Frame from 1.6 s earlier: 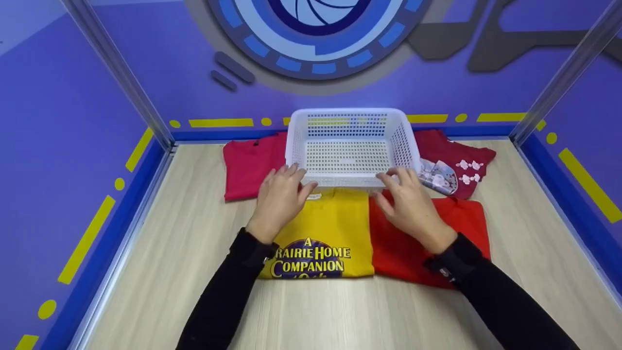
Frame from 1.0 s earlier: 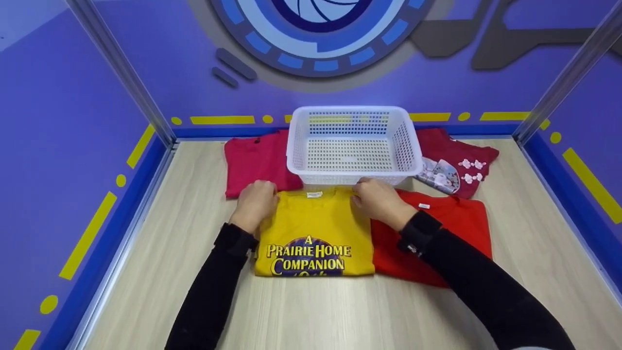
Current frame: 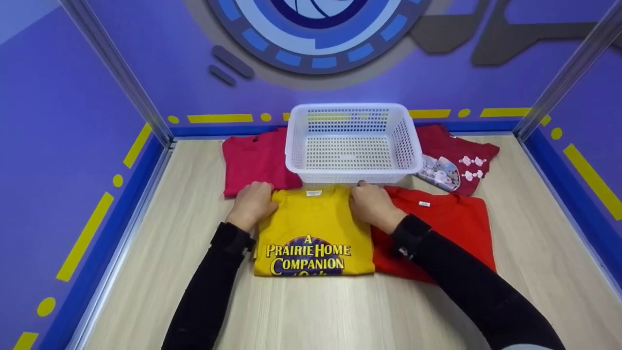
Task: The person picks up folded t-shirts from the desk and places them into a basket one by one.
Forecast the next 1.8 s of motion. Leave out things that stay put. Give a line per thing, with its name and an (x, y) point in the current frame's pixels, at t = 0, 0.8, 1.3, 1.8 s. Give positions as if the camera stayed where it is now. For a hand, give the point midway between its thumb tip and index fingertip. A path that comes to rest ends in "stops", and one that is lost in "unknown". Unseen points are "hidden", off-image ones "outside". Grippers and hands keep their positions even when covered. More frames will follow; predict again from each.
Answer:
yellow printed t-shirt: (314, 231) (313, 230) (312, 224) (321, 194)
left hand: (278, 206) (281, 206) (277, 197) (280, 178)
right hand: (356, 200) (356, 203) (361, 200) (373, 174)

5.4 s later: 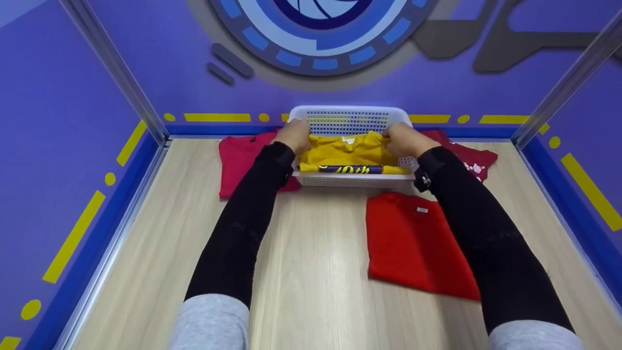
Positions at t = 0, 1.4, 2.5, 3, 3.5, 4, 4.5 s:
left hand: (312, 149) (316, 135) (334, 169) (354, 170) (384, 229) (393, 237) (378, 238)
right hand: (386, 148) (390, 137) (380, 174) (375, 169) (409, 216) (449, 230) (434, 228)

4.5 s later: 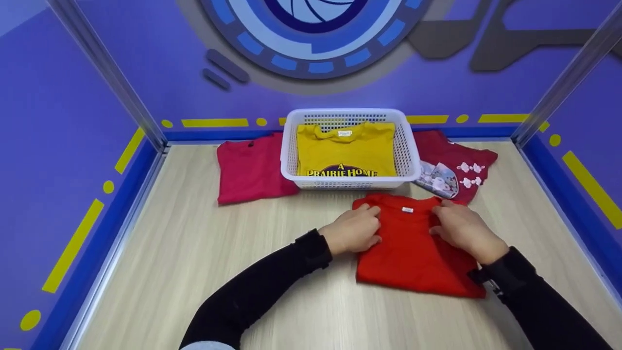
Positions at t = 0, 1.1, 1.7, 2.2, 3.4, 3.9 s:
bright red t-shirt: (413, 245) (352, 240) (353, 240) (353, 240) (353, 223) (355, 195)
left hand: (377, 241) (323, 236) (313, 205) (319, 204) (316, 193) (314, 179)
right hand: (434, 230) (375, 224) (395, 205) (391, 208) (405, 190) (419, 167)

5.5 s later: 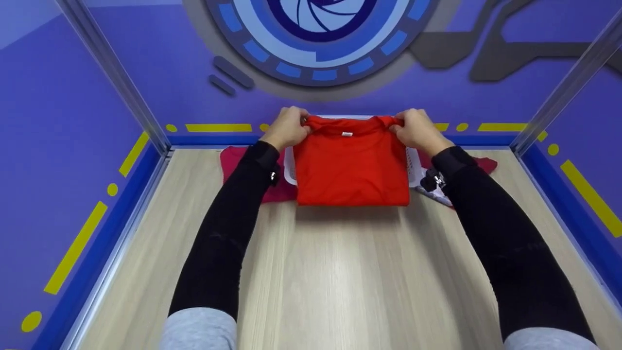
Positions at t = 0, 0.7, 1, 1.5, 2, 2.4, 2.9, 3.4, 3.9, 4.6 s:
left hand: (315, 131) (313, 146) (314, 146) (315, 148) (314, 146) (313, 144) (315, 136) (325, 158) (331, 158) (334, 186)
right hand: (395, 133) (390, 146) (389, 146) (390, 148) (391, 146) (392, 144) (392, 140) (382, 156) (376, 162) (376, 186)

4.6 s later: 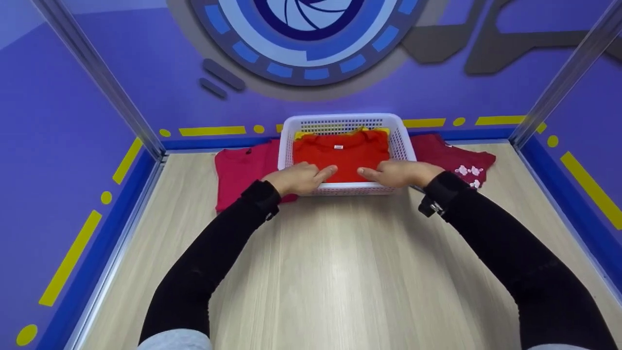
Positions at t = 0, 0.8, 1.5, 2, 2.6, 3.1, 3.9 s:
crimson pink t-shirt: (247, 173) (247, 173) (251, 173) (254, 188) (258, 213) (261, 226) (263, 235)
left hand: (329, 187) (322, 220) (267, 188) (267, 205) (272, 235) (274, 248) (259, 240)
right hand: (372, 185) (375, 225) (372, 240) (371, 242) (370, 240) (326, 235) (283, 231)

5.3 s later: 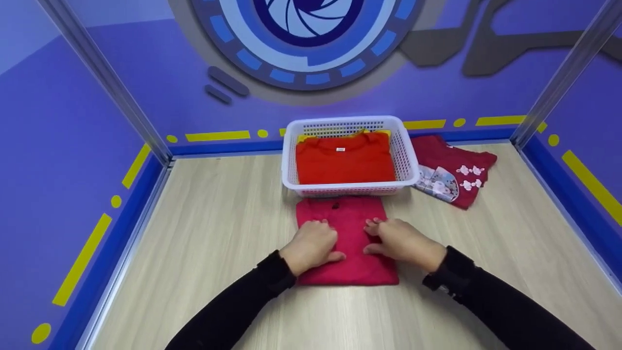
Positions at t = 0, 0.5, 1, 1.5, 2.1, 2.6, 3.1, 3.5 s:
crimson pink t-shirt: (347, 240) (356, 243) (358, 245) (358, 246) (359, 246) (355, 226) (356, 205) (354, 191)
left hand: (339, 254) (325, 220) (318, 221) (322, 220) (322, 218) (324, 197) (321, 190) (316, 172)
right hand: (368, 243) (389, 216) (389, 220) (382, 212) (384, 211) (389, 192) (396, 181) (397, 165)

